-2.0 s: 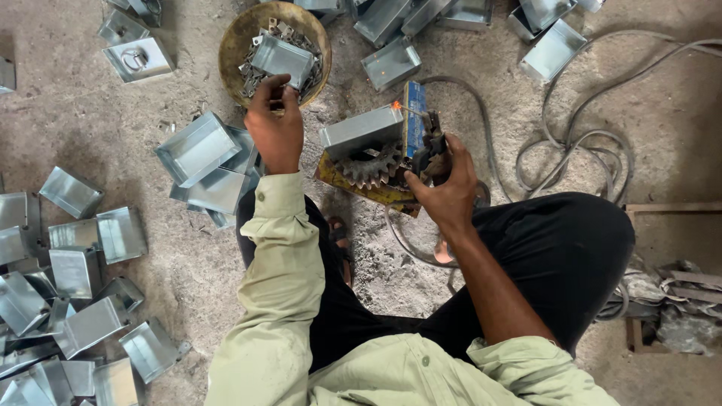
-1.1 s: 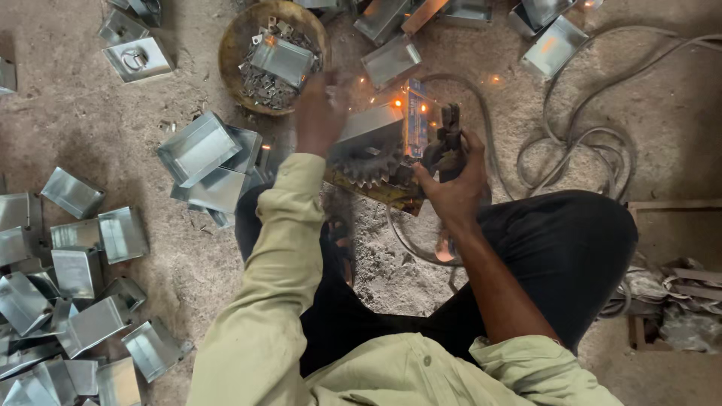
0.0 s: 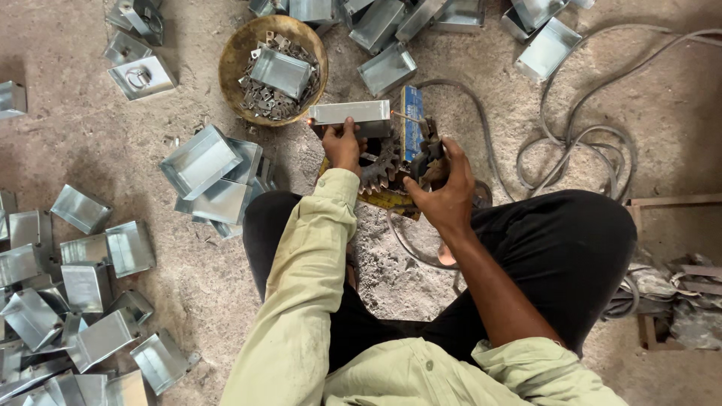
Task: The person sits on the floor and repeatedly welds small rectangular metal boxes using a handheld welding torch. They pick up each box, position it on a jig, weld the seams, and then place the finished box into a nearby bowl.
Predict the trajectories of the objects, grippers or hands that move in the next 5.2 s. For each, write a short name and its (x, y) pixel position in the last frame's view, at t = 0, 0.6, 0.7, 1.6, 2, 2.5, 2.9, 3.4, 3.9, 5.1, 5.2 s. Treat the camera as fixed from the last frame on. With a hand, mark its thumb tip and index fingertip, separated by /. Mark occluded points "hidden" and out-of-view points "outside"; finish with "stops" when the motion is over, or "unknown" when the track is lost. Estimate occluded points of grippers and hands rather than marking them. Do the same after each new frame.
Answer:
black welding electrode holder: (432, 155) (427, 150) (430, 159) (440, 144) (450, 138) (442, 145) (439, 145) (437, 143) (459, 139) (477, 145) (472, 148)
rectangular sheet-metal box: (350, 117) (349, 116) (349, 117) (345, 117) (346, 116) (348, 117) (348, 116) (345, 115) (351, 119) (64, 136) outside
left hand: (350, 119)/(351, 122) (347, 119)/(351, 121) (348, 118)/(352, 122) (349, 119)/(355, 126) (348, 120)/(351, 125) (347, 119)/(353, 125) (347, 119)/(354, 125) (347, 117)/(353, 125) (349, 121)/(351, 124) (136, 119)/(123, 103) (178, 132)/(169, 110)
right hand: (407, 179)/(442, 137) (405, 176)/(437, 136) (405, 176)/(431, 143) (420, 166)/(450, 134) (424, 160)/(462, 130) (419, 165)/(454, 134) (416, 165)/(453, 133) (414, 164)/(448, 134) (430, 154)/(470, 130) (454, 155)/(492, 131) (452, 158)/(489, 134)

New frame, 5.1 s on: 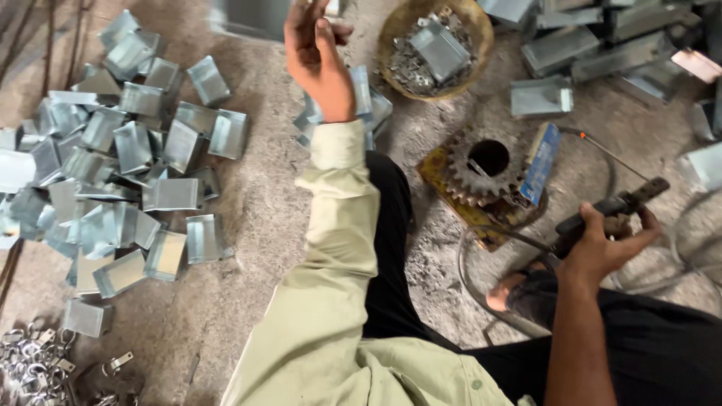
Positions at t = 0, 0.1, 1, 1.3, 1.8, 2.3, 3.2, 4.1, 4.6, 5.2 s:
black welding electrode holder: (611, 212) (604, 212) (590, 202) (581, 201) (568, 195) (569, 199) (572, 190) (588, 202) (574, 205) (576, 201)
rectangular sheet-metal box: (250, 17) (201, 19) stops
rectangular sheet-metal box: (357, 90) (357, 90) (479, 79) (506, 148) (516, 151) (511, 145) (504, 133) (526, 115) (501, 130) (502, 132)
left hand: (329, 30)/(327, 10) (343, 59)/(347, 35) (456, 105)/(466, 63) (484, 155)/(508, 128) (500, 134)/(511, 97) (492, 91)/(500, 70) (492, 82)/(499, 65) (510, 136)/(503, 118) (495, 129)/(494, 131) (496, 132)/(498, 140)
right hand: (581, 209)/(636, 207) (577, 211)/(631, 207) (560, 203)/(617, 199) (539, 203)/(598, 198) (532, 204)/(588, 189) (535, 201)/(586, 186) (534, 202)/(586, 184) (545, 205)/(604, 201) (536, 212)/(595, 202) (539, 211)/(589, 199)

